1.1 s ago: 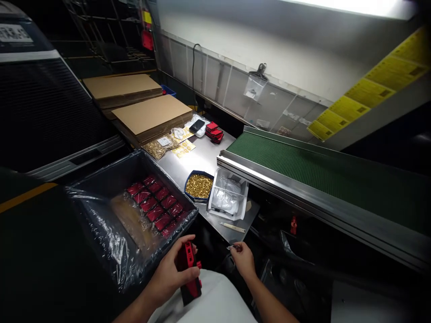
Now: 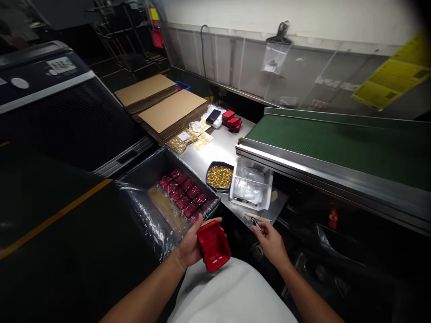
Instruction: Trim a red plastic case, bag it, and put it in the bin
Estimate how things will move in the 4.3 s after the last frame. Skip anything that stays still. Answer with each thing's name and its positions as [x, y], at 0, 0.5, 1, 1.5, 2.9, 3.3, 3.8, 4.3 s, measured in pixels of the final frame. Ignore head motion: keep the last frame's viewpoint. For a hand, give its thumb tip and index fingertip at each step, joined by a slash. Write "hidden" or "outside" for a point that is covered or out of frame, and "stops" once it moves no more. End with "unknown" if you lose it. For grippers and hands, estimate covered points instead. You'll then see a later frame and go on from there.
red and black plastic case: [214, 246] [205, 253] [208, 263] [214, 268] [229, 246] [233, 251] [235, 254] [237, 244]
small metal clippers: [257, 224] [207, 241] [206, 244] [216, 244] [250, 216] [244, 214] [246, 215] [258, 217]
left hand: [203, 216]/[221, 221] [187, 213]/[212, 220] [193, 215]/[218, 225] [197, 216]/[223, 233] [203, 220]/[212, 218] [228, 253]/[232, 233] [247, 278]/[238, 240] [235, 279]/[225, 252]
right hand: [254, 226]/[257, 226] [208, 250]/[206, 248] [211, 253]/[205, 248] [224, 255]/[217, 242] [251, 224]/[245, 222] [248, 218]/[241, 224] [251, 218]/[244, 225] [265, 214]/[253, 219]

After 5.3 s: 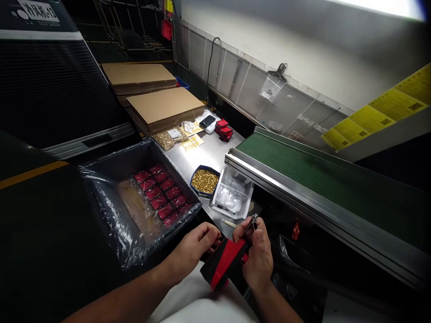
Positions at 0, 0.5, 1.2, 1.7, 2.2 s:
red and black plastic case: [224, 262] [207, 256] [213, 253] [212, 241] [223, 236]
small metal clippers: [253, 223] [255, 226] [233, 231] [235, 228] hidden
left hand: [218, 233]/[221, 240] [199, 230]/[221, 224] [202, 236]/[216, 222] [203, 234]/[211, 213] [203, 213]/[215, 209]
right hand: [258, 230]/[242, 228] [254, 223]/[252, 227] [231, 233]/[235, 233] [241, 234]/[235, 230] [246, 246]/[239, 232]

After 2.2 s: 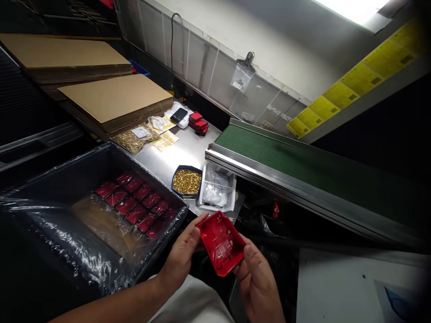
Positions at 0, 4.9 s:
right hand: [245, 246]/[235, 233] [212, 185]/[211, 188]

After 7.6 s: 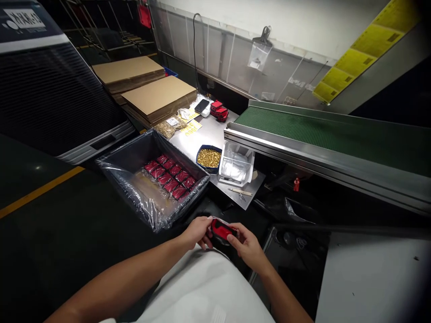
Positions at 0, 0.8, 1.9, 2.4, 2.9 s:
red and black plastic case: [222, 231] [212, 203] [219, 190] [216, 193] hidden
clear plastic bag: [221, 226] [213, 198] [218, 187] [218, 194] hidden
left hand: [214, 216]/[215, 228] [203, 196]/[200, 208] [213, 178]/[209, 186] [203, 180]/[223, 194] unknown
right hand: [229, 236]/[228, 229] [217, 206]/[215, 209] [225, 192]/[225, 200] [224, 206]/[223, 205] [235, 192]/[240, 194]

